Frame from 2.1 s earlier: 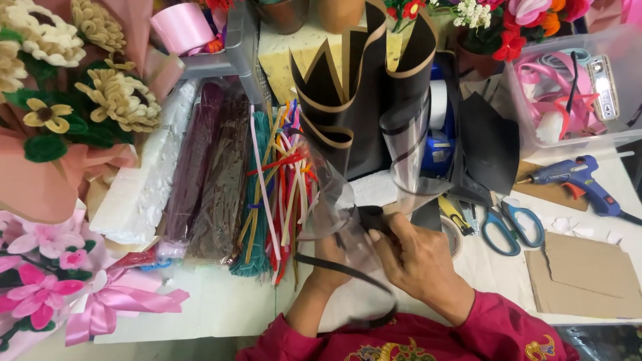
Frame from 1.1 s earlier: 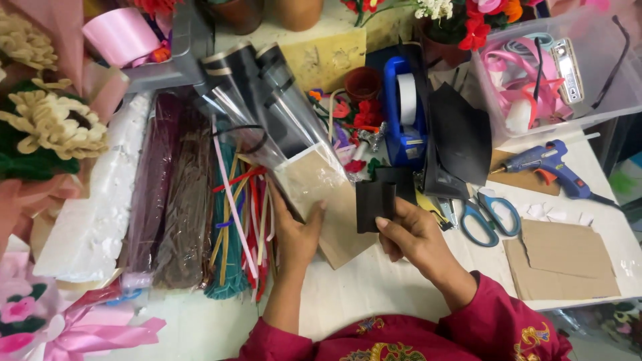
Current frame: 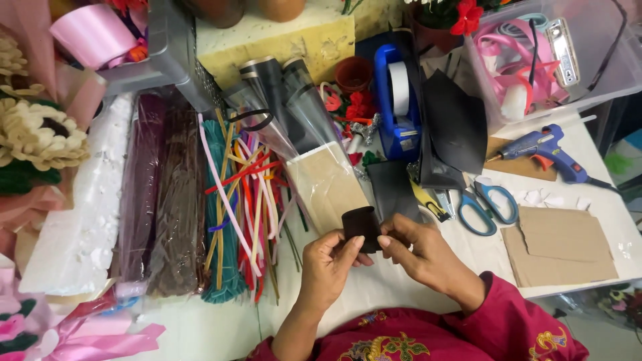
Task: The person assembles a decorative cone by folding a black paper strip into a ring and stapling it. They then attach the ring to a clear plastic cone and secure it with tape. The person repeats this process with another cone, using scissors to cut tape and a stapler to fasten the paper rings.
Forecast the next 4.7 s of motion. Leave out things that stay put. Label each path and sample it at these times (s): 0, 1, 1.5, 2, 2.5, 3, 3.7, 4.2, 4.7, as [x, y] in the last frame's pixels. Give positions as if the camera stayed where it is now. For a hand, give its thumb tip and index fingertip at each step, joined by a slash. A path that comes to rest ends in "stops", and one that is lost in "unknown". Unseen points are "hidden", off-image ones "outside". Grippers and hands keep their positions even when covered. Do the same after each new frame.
black paper strip: [361, 230] [352, 253] [358, 257] [350, 257] [348, 267] [367, 255] [348, 249] [350, 237] [351, 233]
small metal stapler: [444, 203] [444, 203] [444, 203] [444, 203] [444, 203] [438, 203] [449, 191] [472, 239] [421, 251]
left hand: [362, 240]/[364, 244] [350, 265]/[352, 267] [359, 271]/[365, 265] [351, 272]/[356, 267] [352, 279]/[355, 264] [368, 264]/[370, 254] [350, 256]/[351, 261] [352, 245]/[355, 237] [354, 242]/[356, 239]
right hand: [381, 239]/[384, 244] [370, 271]/[377, 270] [380, 272]/[387, 280] [370, 274]/[375, 279] [365, 281]/[370, 284] [441, 216]/[435, 201] [440, 206]/[435, 201] [487, 247]/[485, 241] [428, 270]/[399, 228]

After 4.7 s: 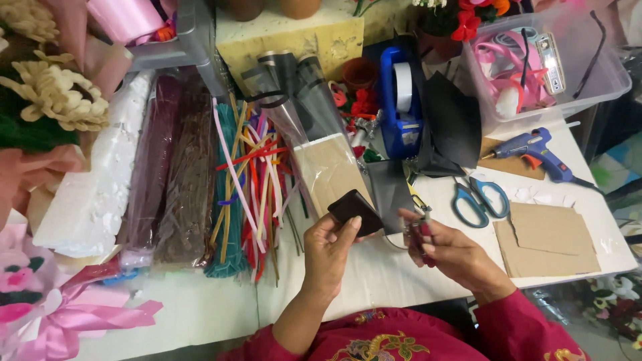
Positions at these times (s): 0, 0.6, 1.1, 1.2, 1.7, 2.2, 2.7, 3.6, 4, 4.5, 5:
black paper strip: [355, 214] [361, 220] [358, 220] [358, 222] [355, 224] [354, 222] [356, 226] [364, 225] [406, 200] [442, 193] [396, 206]
black paper strip: [390, 193] [390, 193] [390, 193] [390, 193] [390, 193] [390, 193] [390, 193] [390, 193] [390, 193] [400, 190] [358, 210]
small metal stapler: [419, 235] [391, 229] [388, 243] [387, 245] [386, 249] [385, 249] [382, 244] [391, 246] [421, 223] [451, 218] [419, 211]
left hand: [358, 221]/[359, 219] [361, 228]/[362, 223] [358, 228]/[361, 228] [359, 229]/[361, 234] [360, 233]/[362, 228] [358, 232]/[362, 228] [361, 233]/[363, 236] [378, 243]/[377, 226] [385, 207]/[373, 187] [393, 207]/[399, 159] [339, 214]/[335, 201]
right hand: [426, 249]/[400, 213] [395, 248]/[392, 206] [383, 255]/[375, 224] [382, 255]/[375, 228] [378, 262]/[373, 234] [376, 260]/[373, 230] [376, 257]/[376, 228] [387, 252]/[383, 237] [424, 227]/[415, 221] [458, 223]/[445, 210] [416, 218]/[415, 197]

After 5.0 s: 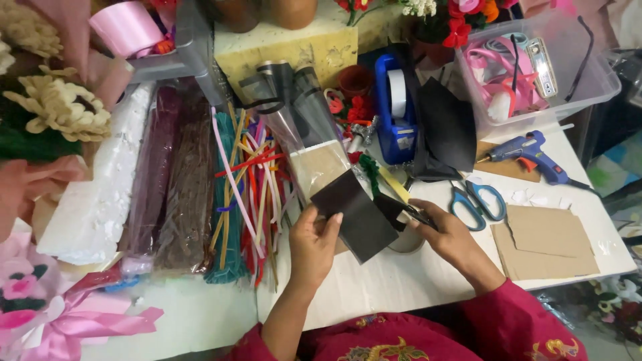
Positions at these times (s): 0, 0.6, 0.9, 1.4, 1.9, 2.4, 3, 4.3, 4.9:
black paper strip: [392, 211] [384, 209] [384, 209] [384, 209] [384, 209] [384, 209] [384, 209] [388, 212] [405, 225]
black paper strip: [354, 216] [363, 256] [366, 259] [378, 257] [358, 255] [371, 251] [371, 248] [362, 246] [354, 232]
small metal stapler: [415, 216] [426, 215] [389, 223] [398, 221] [454, 240] [414, 275] [399, 252] [414, 206] [438, 210]
left hand: [336, 220]/[331, 207] [332, 243]/[353, 226] [334, 248]/[363, 230] [360, 253]/[358, 219] [340, 242]/[342, 227] [356, 244]/[361, 231] [363, 255]/[369, 235] [357, 250]/[356, 257] [353, 236]/[353, 245]
right hand: [412, 223]/[411, 202] [402, 220]/[386, 205] [374, 232]/[364, 207] [383, 227]/[376, 221] [436, 237]/[432, 236] [397, 264]/[389, 259] [393, 245]/[400, 241] [407, 214]/[405, 193] [415, 220]/[422, 225]

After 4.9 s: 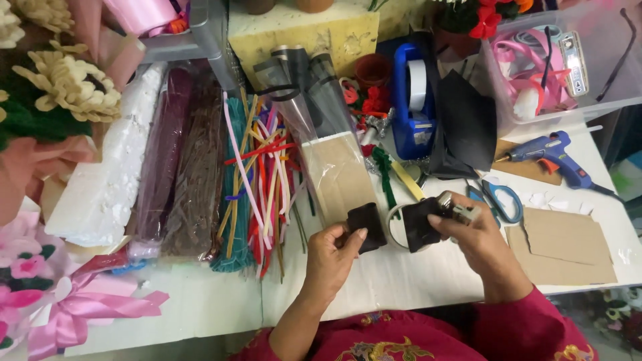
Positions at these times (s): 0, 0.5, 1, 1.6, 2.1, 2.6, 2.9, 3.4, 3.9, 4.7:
black paper strip: [421, 224] [399, 225] [406, 212] [408, 222] stops
black paper strip: [366, 228] [374, 230] [369, 226] [374, 230] [372, 230] [374, 232] [380, 234] stops
small metal stapler: [456, 210] [426, 220] [425, 202] [410, 236] [405, 230] [398, 250] [397, 250] [397, 254] [396, 251] [401, 248]
left hand: [364, 232]/[364, 241] [374, 235]/[373, 240] [368, 231]/[368, 238] [370, 238]/[365, 250] [363, 236]/[356, 249] [367, 236]/[362, 247] [376, 240]/[376, 244] [377, 241]/[376, 246] [376, 241]/[377, 242] [392, 254]/[391, 241]
right hand: [431, 218]/[438, 224] [403, 221]/[415, 231] [420, 209]/[424, 187] [389, 238]/[401, 244] [406, 243]/[393, 210] [393, 264]/[390, 244] [394, 257]/[381, 235] [392, 263]/[385, 245] [390, 258]/[383, 242] [395, 259]/[389, 243]

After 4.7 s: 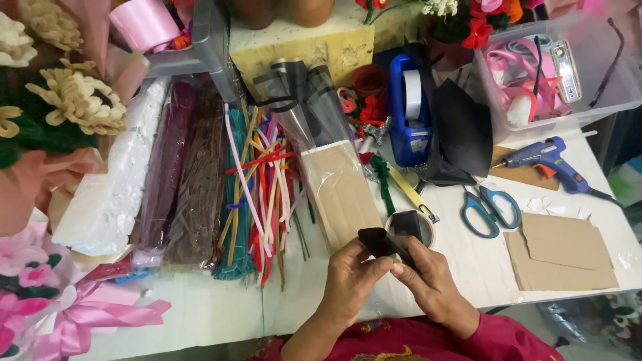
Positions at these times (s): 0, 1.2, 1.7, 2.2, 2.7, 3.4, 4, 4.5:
black and clear bouquet wrapper on a cardboard base: [324, 148] [324, 148] [324, 148] [324, 148] [324, 148] [325, 149] [336, 144] [354, 148]
black paper strip: [377, 242] [361, 219] [378, 231] [385, 234] [379, 233] [391, 196] [375, 178] [376, 182]
small metal stapler: [399, 253] [443, 208] [450, 218] [450, 218] [450, 218] hidden hidden hidden
left hand: [391, 259]/[390, 246] [361, 235]/[368, 229] [364, 242]/[369, 217] [363, 243]/[354, 216] [362, 242]/[356, 222] [328, 179]/[296, 172] [339, 215]/[292, 182] [348, 224]/[300, 182]
right hand: [394, 264]/[388, 248] [443, 215]/[454, 186] [387, 263]/[367, 228] [399, 239]/[384, 245] [387, 233]/[381, 239] [395, 192]/[391, 199] [379, 180]/[379, 184] [376, 188]/[381, 191]

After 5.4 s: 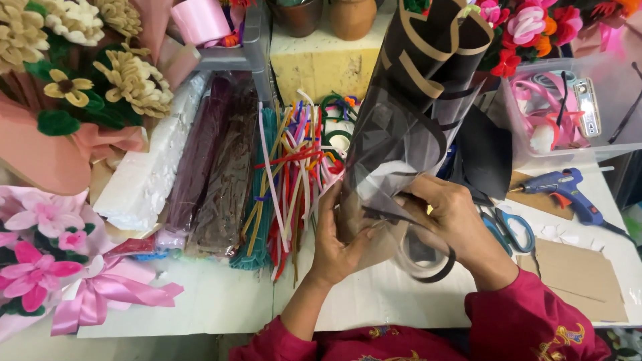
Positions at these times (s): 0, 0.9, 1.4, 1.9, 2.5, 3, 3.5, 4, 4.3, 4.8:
black and clear bouquet wrapper on a cardboard base: [396, 155] [401, 156] [399, 156] [401, 155] [402, 152] [384, 159] [360, 169] [360, 185] [366, 188] [373, 193]
black paper strip: [423, 244] [423, 244] [423, 244] [423, 244] [423, 244] [423, 244] [420, 242] [432, 224] [422, 226] [395, 224]
black paper strip: [406, 203] [405, 190] [401, 199] [390, 198] [390, 197] [377, 183] [356, 201] [352, 196] [359, 198] [366, 198]
left hand: [373, 229]/[336, 181] [374, 225]/[339, 174] [374, 225]/[339, 173] [372, 218]/[339, 172] [368, 216]/[337, 167] [362, 208]/[325, 173] [346, 224]/[327, 198] [343, 208]/[325, 192] [346, 208]/[328, 194] [356, 214]/[335, 199]
right hand: [397, 196]/[402, 202] [404, 191]/[406, 190] [394, 191]/[393, 191] [401, 190]/[402, 191] [399, 190]/[399, 190] [424, 200]/[427, 183] [427, 242]/[437, 228] [442, 224]/[443, 223] [432, 229]/[432, 221] [405, 227]/[403, 219]

